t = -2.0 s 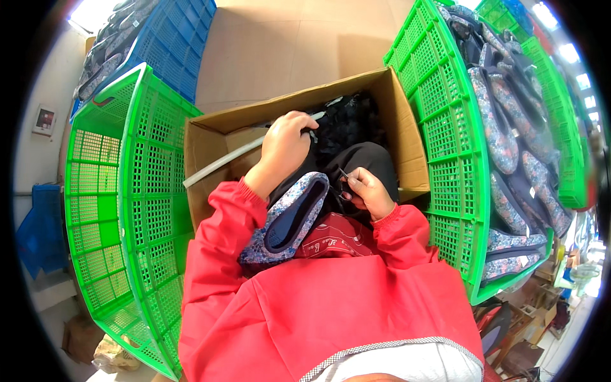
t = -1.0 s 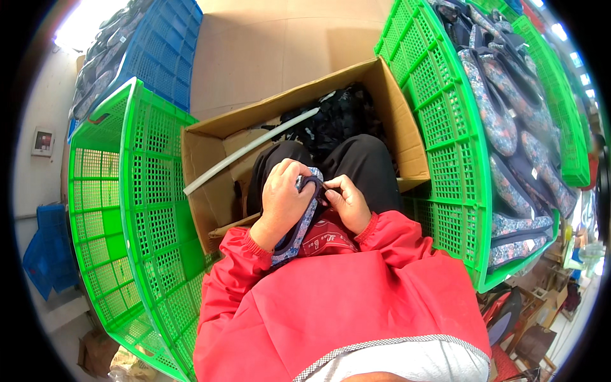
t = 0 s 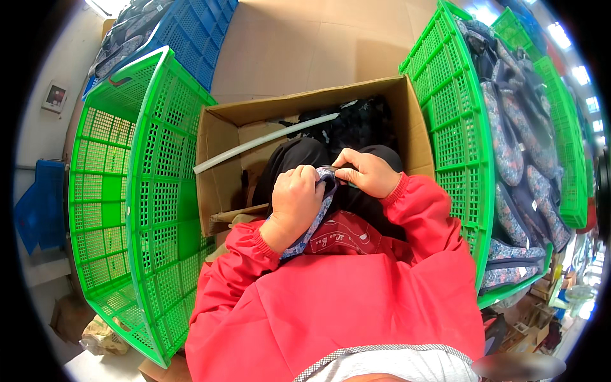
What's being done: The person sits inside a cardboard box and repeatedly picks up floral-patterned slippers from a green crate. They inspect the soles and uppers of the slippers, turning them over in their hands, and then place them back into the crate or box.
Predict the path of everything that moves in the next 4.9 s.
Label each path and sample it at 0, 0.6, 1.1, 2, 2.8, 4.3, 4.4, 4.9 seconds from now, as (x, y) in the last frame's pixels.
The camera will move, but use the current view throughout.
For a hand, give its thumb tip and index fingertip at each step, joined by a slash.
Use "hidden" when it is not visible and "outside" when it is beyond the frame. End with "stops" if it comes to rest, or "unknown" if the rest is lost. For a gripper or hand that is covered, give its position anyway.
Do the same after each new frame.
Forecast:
floral slipper with navy lining: (313, 214) (316, 213) (317, 214) (313, 210) (336, 193) (299, 182) (286, 164) (302, 167)
small thread snips: (335, 172) (332, 175) (335, 174) (336, 175) (360, 136) (342, 179) (344, 182) (373, 177)
left hand: (322, 183)/(314, 181) (320, 181)/(315, 183) (321, 181)/(318, 183) (320, 177)/(316, 172) (332, 149)/(345, 123) (265, 163)/(285, 144) (239, 159)/(249, 134) (234, 168)/(229, 159)
right hand: (339, 171)/(340, 167) (338, 177)/(340, 174) (339, 177)/(342, 171) (331, 186)/(340, 163) (356, 145)/(359, 125) (334, 182)/(326, 185) (334, 185)/(331, 189) (348, 183)/(349, 173)

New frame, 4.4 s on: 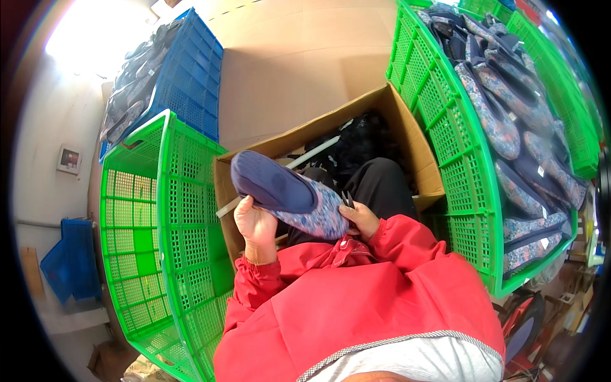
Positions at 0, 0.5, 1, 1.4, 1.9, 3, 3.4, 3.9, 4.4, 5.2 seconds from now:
floral slipper with navy lining: (291, 196) (308, 195) (312, 206) (316, 206) (315, 210) (319, 206) (316, 195) (315, 202) (318, 211) (316, 202)
small thread snips: (348, 201) (372, 190) (369, 198) (369, 201) (362, 203) (362, 198) (375, 179) (370, 183) stops
left hand: (249, 200)/(253, 177) (249, 208)/(244, 200) (341, 210)/(343, 196) (339, 185)/(336, 182) (342, 183)/(336, 182) (342, 170)/(337, 170) (312, 159)/(313, 141) (330, 219)/(332, 191) (316, 204)/(312, 190) (307, 200)/(302, 184)
right hand: (340, 206)/(338, 210) (350, 201)/(350, 191) (347, 210)/(348, 198) (347, 214)/(349, 200) (357, 209)/(350, 196) (353, 207)/(348, 190) (361, 184)/(353, 184) (361, 186)/(357, 194) (363, 188)/(357, 196) (360, 189)/(350, 193)

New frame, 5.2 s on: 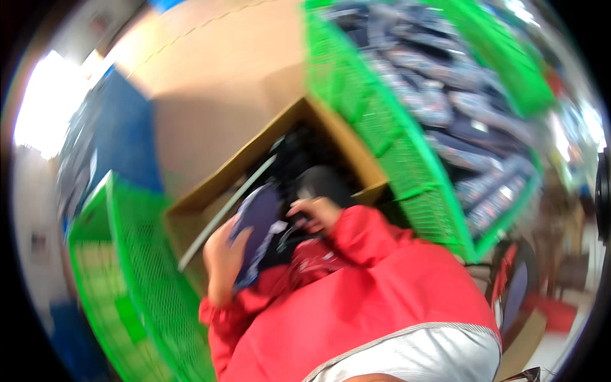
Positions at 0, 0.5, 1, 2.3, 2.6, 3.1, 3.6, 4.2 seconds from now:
floral slipper with navy lining: (256, 232) (259, 215) (288, 184) (263, 233) (264, 233) (250, 233) (245, 226) (254, 235)
small thread snips: (306, 197) (299, 188) hidden (253, 245) (250, 230) (247, 208) (245, 194) hidden
left hand: (246, 233)/(238, 219) (263, 241)/(271, 226) (277, 198)/(273, 184) (244, 246)/(242, 248) (248, 245)/(244, 250) (234, 241)/(235, 240) (230, 237)/(235, 234) (247, 243)/(242, 242)
right hand: (296, 205)/(289, 212) (285, 194)/(287, 203) (302, 181)/(300, 167) (260, 259)/(259, 246) (256, 250)/(259, 241) (238, 228)/(244, 225) (235, 212)/(244, 207) (250, 220)/(255, 216)

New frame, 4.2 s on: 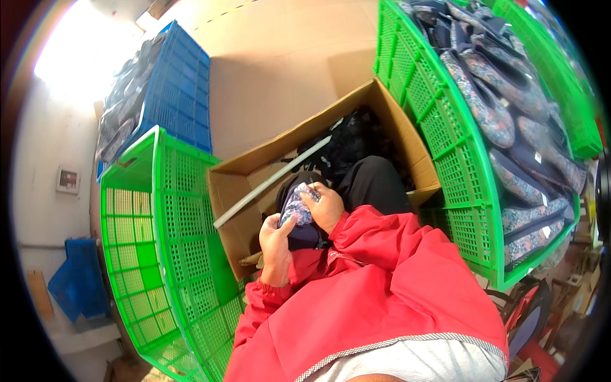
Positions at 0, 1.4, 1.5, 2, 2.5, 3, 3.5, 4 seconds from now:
floral slipper with navy lining: (302, 210) (309, 214) (309, 212) (298, 217) (294, 213) (295, 214) (296, 218) (292, 226)
small thread snips: hidden (331, 190) (327, 193) (316, 207) (308, 207) (310, 208) (323, 208) (328, 210)
left hand: (292, 217)/(287, 215) (306, 224)/(298, 211) (306, 223)/(300, 208) (287, 204)/(283, 197) (273, 192)/(270, 191) (273, 194)/(272, 194) (276, 212)/(275, 204) (239, 203)/(251, 184)
right hand: (301, 195)/(306, 191) (320, 198)/(326, 185) (317, 202)/(324, 190) (312, 223)/(313, 215) (305, 224)/(307, 216) (307, 225)/(309, 217) (318, 224)/(323, 217) (320, 231)/(321, 221)

